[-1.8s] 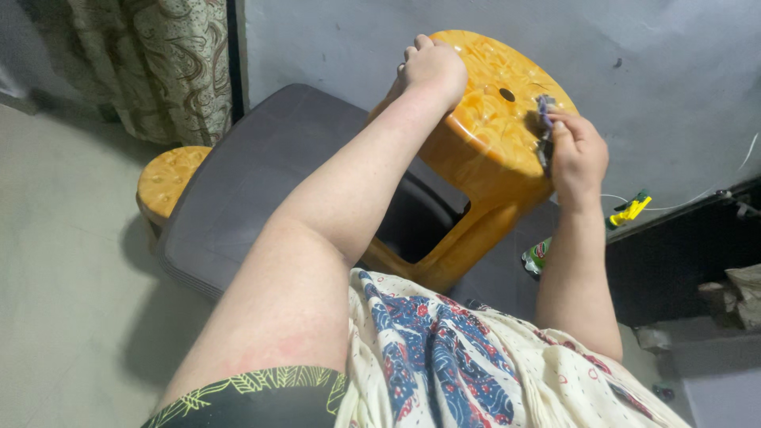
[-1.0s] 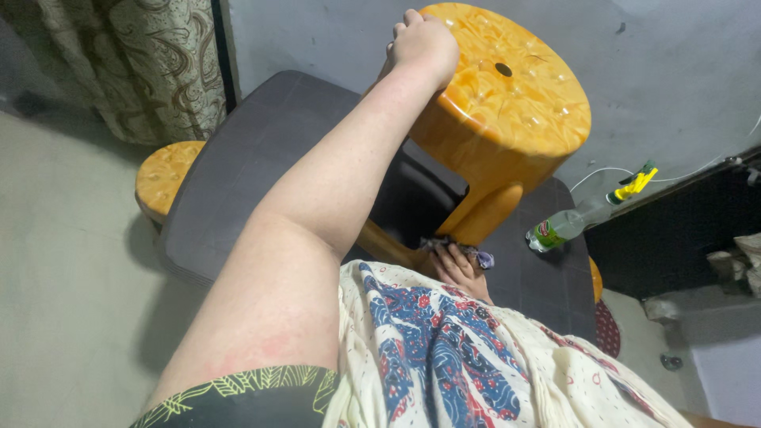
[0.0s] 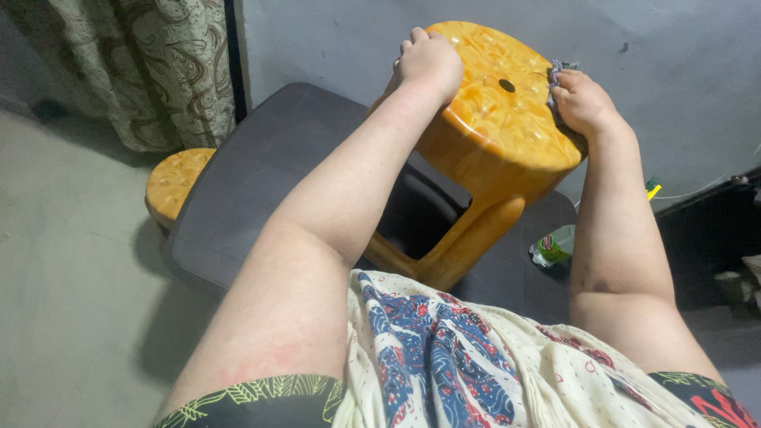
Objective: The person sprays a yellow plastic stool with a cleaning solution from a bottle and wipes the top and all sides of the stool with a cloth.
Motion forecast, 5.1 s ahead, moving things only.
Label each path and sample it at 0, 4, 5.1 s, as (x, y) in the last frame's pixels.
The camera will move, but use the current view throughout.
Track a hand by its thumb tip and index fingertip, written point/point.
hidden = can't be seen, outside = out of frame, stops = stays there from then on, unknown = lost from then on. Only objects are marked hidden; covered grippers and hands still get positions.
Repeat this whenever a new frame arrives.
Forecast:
yellow plastic stool: (482, 145) (460, 148) (444, 139)
purple and grey cloth: (559, 81) (489, 241) (468, 69)
left hand: (443, 55)/(428, 40) (434, 60)/(398, 26) (426, 34)/(394, 6)
right hand: (555, 89)/(550, 80) (503, 237)/(501, 221) (496, 86)/(476, 68)

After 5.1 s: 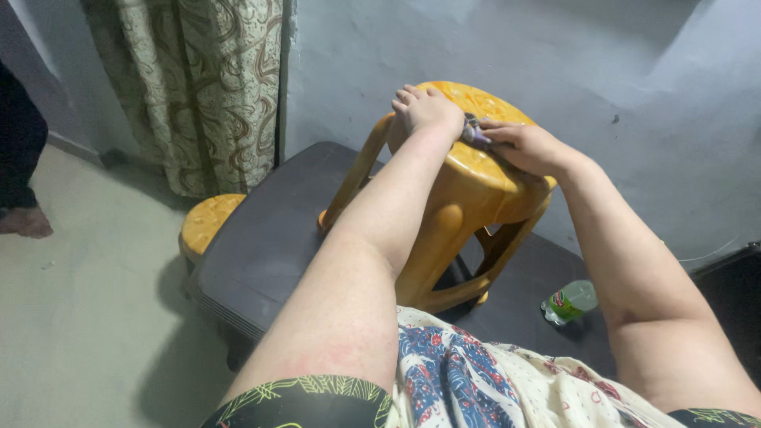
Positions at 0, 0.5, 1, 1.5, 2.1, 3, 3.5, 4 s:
purple and grey cloth: (477, 133) (493, 128) (509, 124) (522, 143) (423, 95) (498, 147) (567, 174) (517, 263)
left hand: (444, 108)/(420, 88) (464, 93)/(427, 86) (474, 96)/(433, 82) (475, 102)/(437, 88) (476, 101)/(434, 88) (479, 107)/(438, 92) (471, 121)/(438, 103) (469, 125)/(438, 106)
right hand: (499, 146)/(483, 133) (474, 124)/(457, 112) (523, 142)/(500, 129) (534, 162)/(516, 146) (460, 123)/(448, 106) (528, 171)/(504, 151) (561, 208)/(561, 178) (511, 283)/(516, 260)

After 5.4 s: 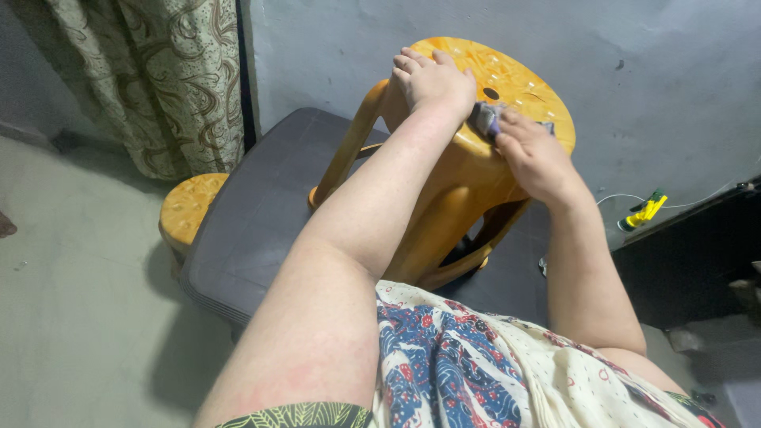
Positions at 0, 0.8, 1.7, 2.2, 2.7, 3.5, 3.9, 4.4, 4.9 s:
purple and grey cloth: (490, 120) (432, 41) (528, 88) (483, 133) (575, 138) (552, 196) (608, 169) (483, 173) (560, 130)
left hand: (464, 70)/(430, 49) (453, 73)/(426, 36) (454, 72)/(430, 38) (451, 76)/(429, 46) (451, 74)/(431, 45) (427, 74)/(428, 47) (430, 70)/(423, 53) (423, 68)/(421, 53) (425, 65)/(420, 54)
right hand: (507, 137)/(501, 121) (447, 64)/(437, 41) (526, 107)/(534, 86) (494, 151)/(494, 133) (569, 118)/(550, 130) (547, 188)/(540, 188) (593, 168)/(589, 161) (487, 189)/(489, 160) (558, 141)/(559, 141)

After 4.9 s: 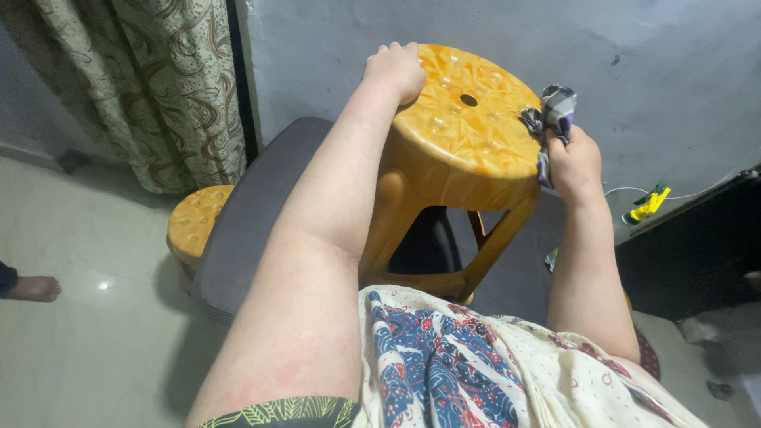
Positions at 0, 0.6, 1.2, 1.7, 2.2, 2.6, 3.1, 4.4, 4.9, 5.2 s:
purple and grey cloth: (552, 121) (417, 146) (481, 89) (500, 91) (496, 91) (441, 116) (527, 98) (452, 122) stops
left hand: (415, 65)/(410, 54) (421, 49)/(408, 39) (430, 38)/(398, 46) (424, 58)/(390, 51) stops
right hand: (551, 132)/(552, 132) (441, 160)/(420, 127) (483, 94)/(487, 74) (505, 96)/(510, 82) (505, 98)/(508, 86) (461, 135)/(458, 112) (532, 107)/(528, 95) (468, 143)/(470, 124) stops

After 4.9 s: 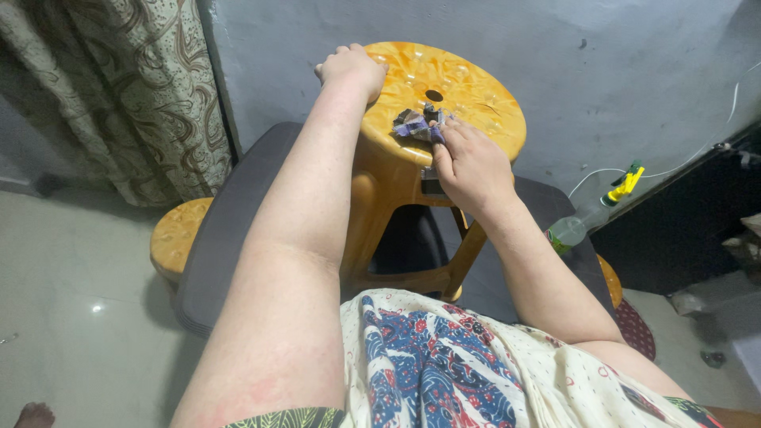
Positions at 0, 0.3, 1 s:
purple and grey cloth: (420, 127) (420, 127) (478, 102)
right hand: (440, 147)/(441, 128) (440, 146)/(441, 129) (488, 109)/(489, 96)

